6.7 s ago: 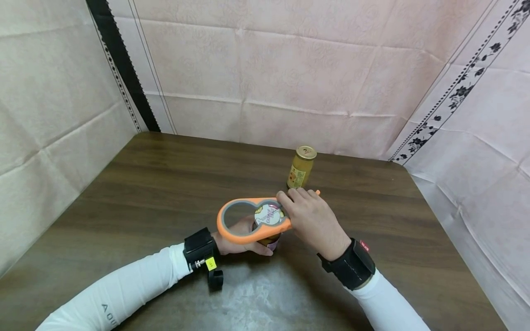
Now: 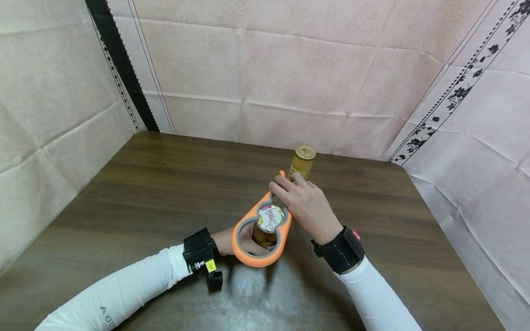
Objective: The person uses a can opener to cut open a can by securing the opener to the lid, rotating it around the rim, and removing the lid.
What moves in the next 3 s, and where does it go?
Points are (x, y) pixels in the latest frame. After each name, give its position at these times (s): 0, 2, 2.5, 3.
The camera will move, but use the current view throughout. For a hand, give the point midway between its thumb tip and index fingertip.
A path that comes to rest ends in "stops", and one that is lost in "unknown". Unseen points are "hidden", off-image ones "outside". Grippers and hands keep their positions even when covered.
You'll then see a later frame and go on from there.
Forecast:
right hand: (279, 190) (272, 191) (270, 192) (268, 192)

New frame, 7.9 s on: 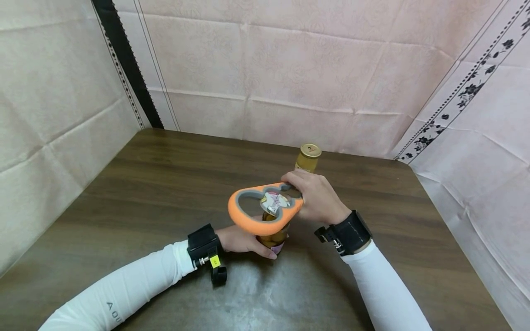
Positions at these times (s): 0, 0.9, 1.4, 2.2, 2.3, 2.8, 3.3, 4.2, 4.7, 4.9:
orange and gray jar opener: (271, 204) (273, 193) (271, 181) (278, 182) (278, 183) (280, 182) (280, 183) (284, 186) stops
white patterned jar lid: (275, 202) (277, 187) (276, 190) (284, 188) (284, 189) (285, 186) (284, 187) (289, 188) stops
right hand: (278, 195) (286, 191) (286, 194) (290, 195) (290, 197) (290, 198) (289, 199) (294, 201) stops

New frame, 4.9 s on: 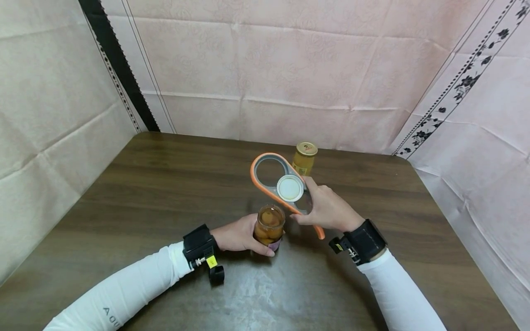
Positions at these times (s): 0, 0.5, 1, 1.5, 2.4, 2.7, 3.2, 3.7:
orange and gray jar opener: (285, 187) (290, 187) (299, 189) (304, 189) (300, 206) (300, 209) (297, 212) (295, 215)
glass fruit jar with purple label: (268, 229) (267, 226) (264, 222) (262, 217) (260, 211) (259, 208) (258, 203) (258, 198)
white patterned jar lid: (290, 188) (295, 187) (304, 189) (310, 187) (306, 202) (307, 206) (304, 209) (302, 211)
left hand: (276, 242) (274, 240) (272, 237) (269, 232) (267, 225) (267, 220) (266, 217) (266, 211)
right hand: (293, 199) (297, 197) (311, 199) (318, 195) (317, 200) (316, 203) (313, 206) (311, 209)

